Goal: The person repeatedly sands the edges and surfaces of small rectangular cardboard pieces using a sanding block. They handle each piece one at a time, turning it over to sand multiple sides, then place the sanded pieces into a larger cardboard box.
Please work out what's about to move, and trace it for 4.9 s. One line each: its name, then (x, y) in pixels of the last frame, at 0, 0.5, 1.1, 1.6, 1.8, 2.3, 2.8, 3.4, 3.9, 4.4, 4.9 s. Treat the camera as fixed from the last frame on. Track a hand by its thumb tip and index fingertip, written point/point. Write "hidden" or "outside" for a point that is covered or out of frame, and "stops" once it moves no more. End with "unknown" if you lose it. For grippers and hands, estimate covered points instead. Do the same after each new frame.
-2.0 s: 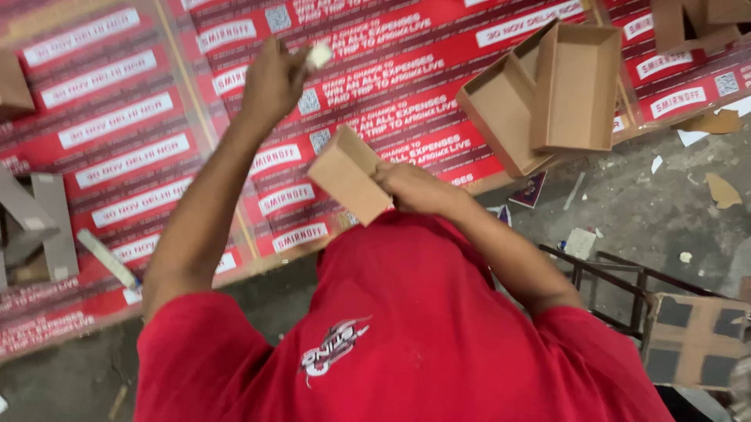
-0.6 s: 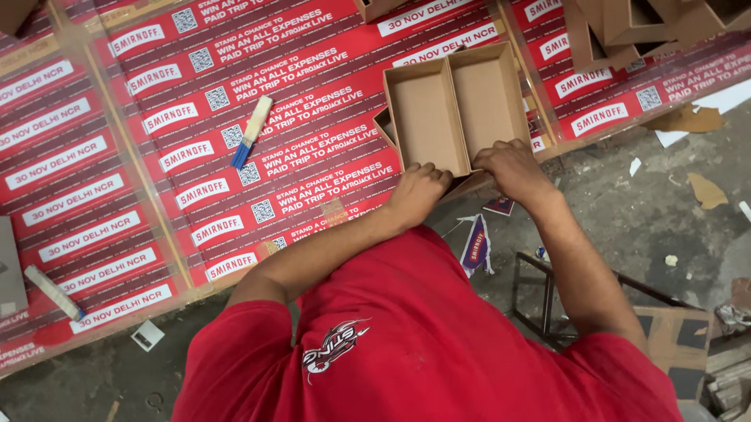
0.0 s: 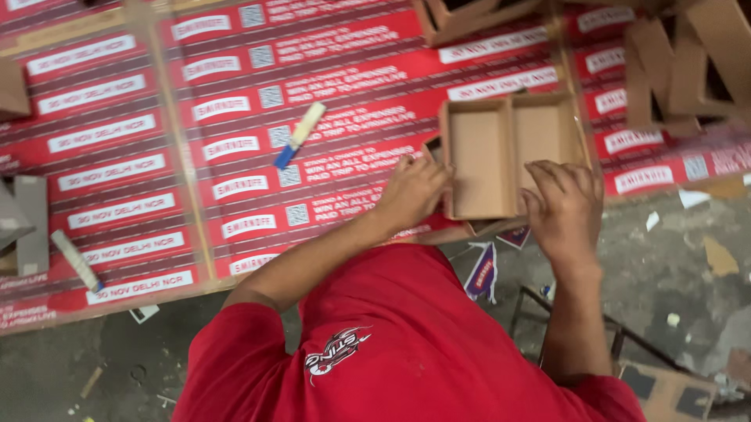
cream sanding stick with blue handle: (300, 134) (300, 134) (300, 134) (300, 134) (300, 134) (300, 134) (300, 134) (300, 134) (300, 134) (300, 134) (342, 183)
brown cardboard tray: (479, 159) (457, 148) stops
brown cardboard tray: (548, 147) (529, 138) stops
brown cardboard tray: hidden outside outside (164, 53) (127, 174) (91, 237) stops
brown cardboard tray: hidden outside outside (200, 38) (129, 140) outside outside outside outside hidden hidden
brown cardboard tray: hidden outside outside (317, 100) (261, 165) (221, 216) (236, 211) stops
brown cardboard tray: hidden outside outside outside (203, 74) (195, 175) stops
brown cardboard tray: hidden outside outside outside outside outside outside outside (42, 57) (134, 150) (134, 150)
brown cardboard tray: hidden outside outside outside outside outside (19, 128) (88, 181) (105, 187) stops
brown cardboard tray: hidden hidden hidden hidden hidden (36, 93) (91, 104) (154, 218) (107, 217) (147, 222) (144, 218)
left hand: (443, 189)/(450, 168) (254, 7)/outside outside (217, 99)/(220, 94) (187, 203)/(179, 202) (89, 157)/(69, 151) (70, 124)/(64, 122) (134, 225)/(137, 220) (98, 229)/(79, 221) (202, 242)/(192, 237) (328, 201)/(300, 180)
right hand: (522, 195)/(528, 167) (317, 54)/outside outside (328, 59)/(324, 58) (268, 136)/(259, 133) (226, 203)/(194, 184) (239, 201)/(204, 183) (121, 21)/outside (141, 61)/(136, 69) (277, 127)/(247, 114) (353, 193)/(357, 187)

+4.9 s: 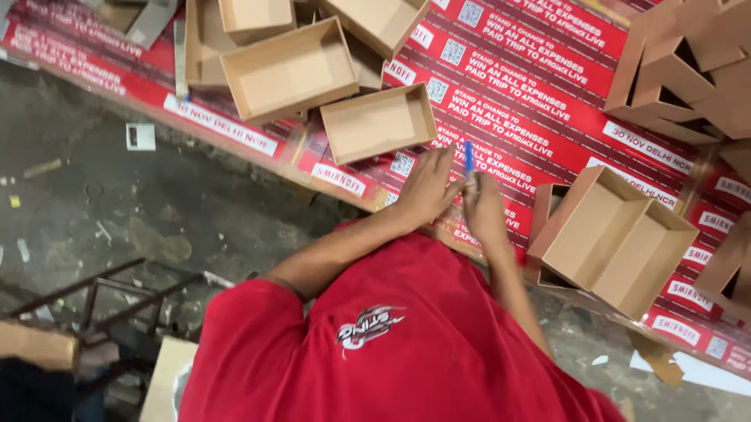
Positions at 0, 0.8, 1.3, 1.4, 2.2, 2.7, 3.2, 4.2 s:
cream sanding stick with blue handle: (469, 170) (330, 165) (468, 206) (480, 201) (470, 163) (483, 124) (457, 118) (500, 190)
brown cardboard tray: (378, 123) (423, 143) (460, 166) (473, 175) (466, 147) (462, 158) (503, 171) (489, 173)
left hand: (465, 179)/(455, 141) (324, 173)/(329, 168) (437, 202)/(471, 197) (442, 195)/(479, 186) (444, 163)/(472, 155) (453, 123)/(487, 114) (448, 125)/(470, 110) (465, 184)/(501, 177)
right hand: (469, 185)/(471, 183) (396, 164)/(396, 153) (449, 212)/(459, 184) (456, 212)/(464, 187) (443, 201)/(446, 191) (444, 195)/(455, 176) (452, 182)/(462, 169) (456, 199)/(467, 189)

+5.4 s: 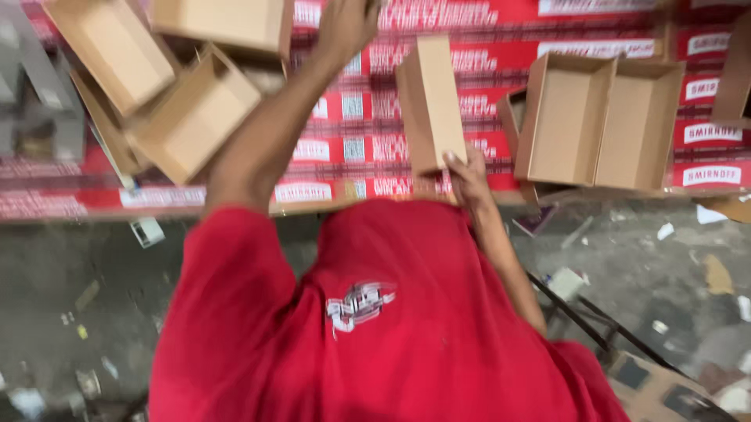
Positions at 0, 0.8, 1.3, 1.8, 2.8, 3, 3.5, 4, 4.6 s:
cream sanding stick with blue handle: hidden (417, 131) (401, 36) (409, 17) (375, 49) (377, 55) (297, 152) (349, 54) (394, 133)
brown cardboard tray: (431, 105) (438, 108) (445, 113) (627, 127) (641, 120) stops
brown cardboard tray: (223, 23) (223, 23) (223, 23) (223, 23) (223, 23) (223, 23) (360, 54) (393, 111) (389, 114)
right hand: (452, 154)/(446, 139) (419, 164)/(479, 146) (441, 165)/(481, 147) (692, 198)/(623, 164) (371, 101)/(380, 68) (272, 75)/(258, 17) (373, 107)/(371, 101) (410, 161)/(405, 145) (412, 157)/(409, 140)

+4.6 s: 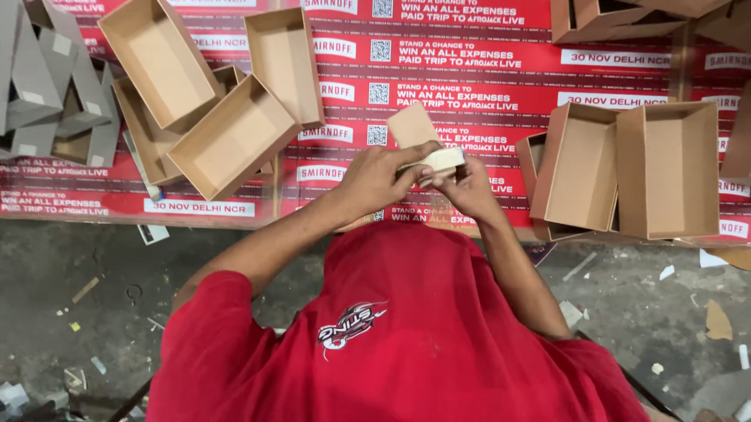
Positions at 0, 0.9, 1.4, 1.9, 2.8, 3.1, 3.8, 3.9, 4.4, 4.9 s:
cream sanding stick with blue handle: (434, 162) (434, 158) (434, 97) (438, 123) (449, 156) (414, 41) (360, 163) (376, 151) (405, 147) (391, 194)
brown cardboard tray: (417, 135) (415, 124) (430, 140) (439, 123) (437, 115) (438, 110) (480, 110) (464, 122) (424, 126) (431, 128)
left hand: (424, 168)/(438, 138) (412, 161)/(429, 141) (417, 107)/(427, 88) (443, 130)/(447, 129) (424, 157)/(447, 135) (426, 48)/(428, 34) (365, 181)/(378, 185) (377, 156)/(388, 151) (424, 144)/(437, 137) (398, 196)/(409, 192)
right hand: (435, 180)/(434, 163) (438, 197)/(434, 180) (436, 190)/(431, 179) (441, 180)/(437, 173) (441, 158)/(438, 143) (444, 151)/(441, 134) (468, 149)/(468, 135) (464, 151)/(462, 135) (425, 185)/(424, 170) (434, 186)/(433, 173)

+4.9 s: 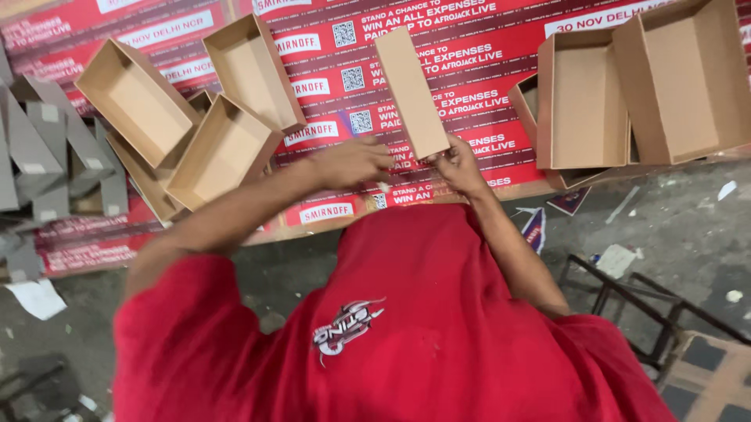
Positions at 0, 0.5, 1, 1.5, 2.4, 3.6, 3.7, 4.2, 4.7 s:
cream sanding stick with blue handle: (370, 178) (390, 68) (366, 24) (368, 89) (325, 210) (406, 87) (394, 48) (400, 59) (377, 168)
brown cardboard tray: (253, 73) (253, 73) (253, 73) (253, 73) (217, 76) (418, 86) (423, 94) (425, 90) (417, 90)
brown cardboard tray: (412, 94) (418, 104) (458, 71) (577, 85) (587, 87) stops
left hand: (386, 176)/(397, 169) (413, 51)/(403, 54) (370, 33)/(369, 13) (374, 93)/(375, 82) (322, 190)/(326, 185) (391, 95)/(414, 73) (381, 54)/(400, 26) (418, 61)/(429, 53) (374, 171)/(384, 154)
right hand: (428, 155)/(425, 141) (431, 154)/(428, 139) (482, 177)/(461, 157) (541, 170)/(539, 141) (293, 120)/(294, 115) (424, 154)/(428, 142) (426, 156)/(431, 144) (431, 148)/(434, 132) (431, 143)/(431, 120)

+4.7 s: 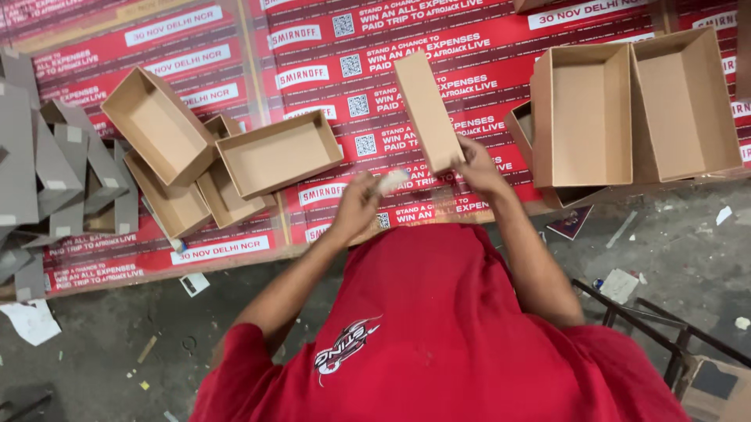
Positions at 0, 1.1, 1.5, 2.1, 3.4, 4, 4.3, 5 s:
cream sanding stick with blue handle: (385, 185) (434, 127) (392, 45) (420, 136) (420, 160) (393, 48) (408, 76) (402, 59)
left hand: (382, 188)/(392, 172) (418, 136)/(447, 106) (405, 54)/(421, 31) (441, 159)/(446, 151) (409, 161)/(423, 142) (408, 38)/(413, 34) (432, 85)/(437, 82) (414, 50)/(411, 50)
right hand: (437, 163)/(437, 142) (428, 153)/(432, 132) (429, 154)/(434, 121) (437, 148)/(437, 123) (426, 169)/(423, 153) (429, 169)/(438, 136) (428, 170)/(431, 144) (435, 150)/(434, 135)

